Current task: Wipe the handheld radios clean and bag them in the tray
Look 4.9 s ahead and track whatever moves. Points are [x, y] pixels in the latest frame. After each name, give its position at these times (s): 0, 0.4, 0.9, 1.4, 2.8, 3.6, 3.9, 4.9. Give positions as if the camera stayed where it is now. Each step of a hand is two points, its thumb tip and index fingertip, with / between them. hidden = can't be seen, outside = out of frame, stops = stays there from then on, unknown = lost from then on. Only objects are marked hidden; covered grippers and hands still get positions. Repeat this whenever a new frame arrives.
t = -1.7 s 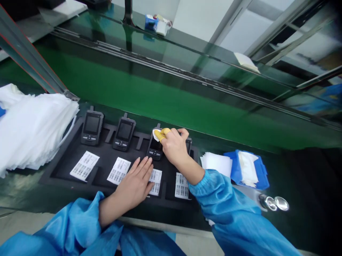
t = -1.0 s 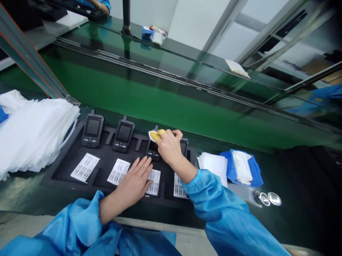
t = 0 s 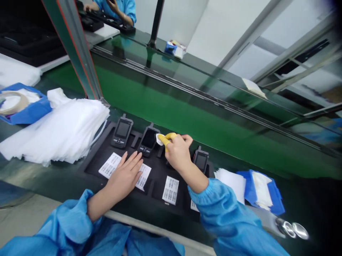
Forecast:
small white wipe: [159, 139] [144, 147] [141, 149] [155, 137] [150, 147] [138, 144] [129, 128] [122, 126]
left hand: [141, 170]/[145, 162] [141, 171]/[144, 161] [142, 171]/[143, 160] [142, 171]/[144, 161] [143, 172]/[144, 161] [118, 166]/[121, 155] stops
right hand: [169, 144]/[163, 145] [150, 150]/[146, 151] [145, 150]/[143, 150] [162, 142]/[158, 146] [157, 152]/[152, 154] [142, 149]/[136, 147] [136, 132]/[132, 135] [128, 128]/[125, 130]

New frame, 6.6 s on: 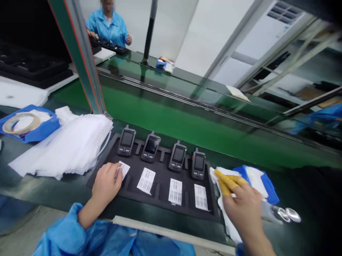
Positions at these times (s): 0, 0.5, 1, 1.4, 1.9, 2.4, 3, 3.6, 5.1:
small white wipe: [213, 174] [275, 219] [270, 227] stops
small white wipe: [220, 203] [220, 203] [221, 197] [204, 161] [194, 175] [179, 149] [180, 151] [171, 153] [151, 147]
right hand: [225, 188]/[218, 182] [301, 229]/[283, 218] [236, 214]/[228, 207] [223, 167]/[211, 162] [207, 176]/[200, 175] [188, 153]/[182, 155] [190, 156]/[184, 156] [181, 158]/[173, 156] [158, 153]/[148, 148]

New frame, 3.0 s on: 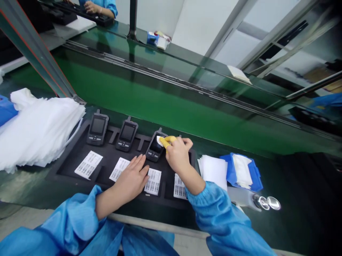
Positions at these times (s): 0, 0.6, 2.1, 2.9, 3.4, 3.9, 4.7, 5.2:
small white wipe: [159, 140] [148, 142] [126, 137] [106, 126] [104, 140] [104, 158] [243, 195] hidden
translucent white bag: hidden hidden hidden hidden hidden hidden [215, 185] [215, 175]
left hand: [147, 174]/[149, 167] [143, 179]/[144, 171] [106, 172]/[109, 161] [96, 167]/[99, 158] [92, 168]/[96, 160] [92, 166]/[97, 158] unknown
right hand: [168, 145]/[161, 145] [156, 148]/[148, 146] [130, 143]/[119, 138] [107, 130]/[103, 132] [105, 143]/[99, 143] [108, 159]/[102, 161] [255, 209]/[249, 199] [220, 190]/[217, 185]

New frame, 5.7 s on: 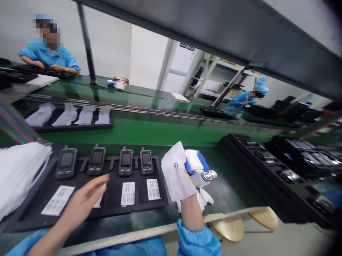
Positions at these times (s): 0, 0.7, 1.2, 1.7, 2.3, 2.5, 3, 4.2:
black handheld radio: [146, 161] [146, 161] [144, 164] [142, 154] [116, 160] [114, 164] [97, 176] hidden
translucent white bag: [177, 172] [70, 211] [64, 212] [82, 202] [75, 204] [74, 208] [68, 198] [151, 173]
left hand: [106, 187]/[109, 181] [71, 189]/[85, 192] [83, 186]/[87, 187] [101, 179]/[100, 183] [96, 180]/[96, 186] [97, 182]/[103, 179] [94, 166]/[106, 162] [152, 173]/[151, 172]
right hand: [180, 166]/[172, 166] [144, 150]/[145, 150] [138, 149]/[140, 153] [152, 145]/[151, 141] [132, 142]/[133, 141] [128, 140]/[128, 142] [101, 151]/[106, 154] unknown

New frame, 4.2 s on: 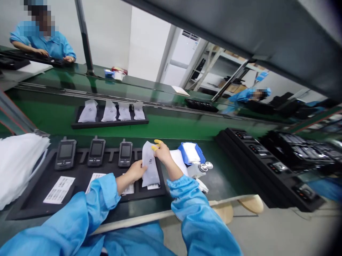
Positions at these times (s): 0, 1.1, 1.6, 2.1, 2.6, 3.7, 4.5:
black handheld radio: [125, 154] [125, 154] [125, 154] [123, 158] [125, 147] [102, 165] hidden
translucent white bag: [150, 166] [137, 174] stops
translucent white bag: [178, 162] [113, 161] [94, 180] [75, 185] [80, 192] [100, 178] [115, 163]
left hand: [151, 165]/[150, 164] [111, 147]/[120, 150] [68, 165]/[93, 155] [77, 169]/[78, 169] [86, 170]/[82, 178] [96, 158]/[104, 161] [101, 155]/[111, 143]

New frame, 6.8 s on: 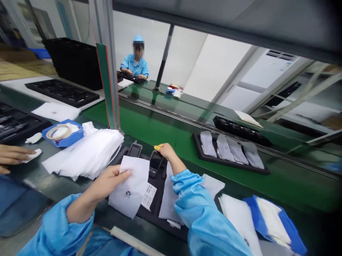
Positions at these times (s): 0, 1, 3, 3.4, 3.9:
black handheld radio: [154, 164] [165, 169] hidden hidden hidden
translucent white bag: [130, 186] [134, 188] [150, 171] [150, 171] hidden
translucent white bag: [239, 220] [239, 220] [241, 225] [183, 178] [98, 188]
left hand: [133, 172]/[135, 176] [139, 177]/[139, 183] [173, 162]/[166, 153] [190, 194]/[183, 182] [101, 172]/[105, 176]
right hand: [154, 143]/[156, 145] [181, 145]/[177, 144] [260, 233]/[254, 229] [186, 197]/[181, 194] [135, 141]/[138, 142]

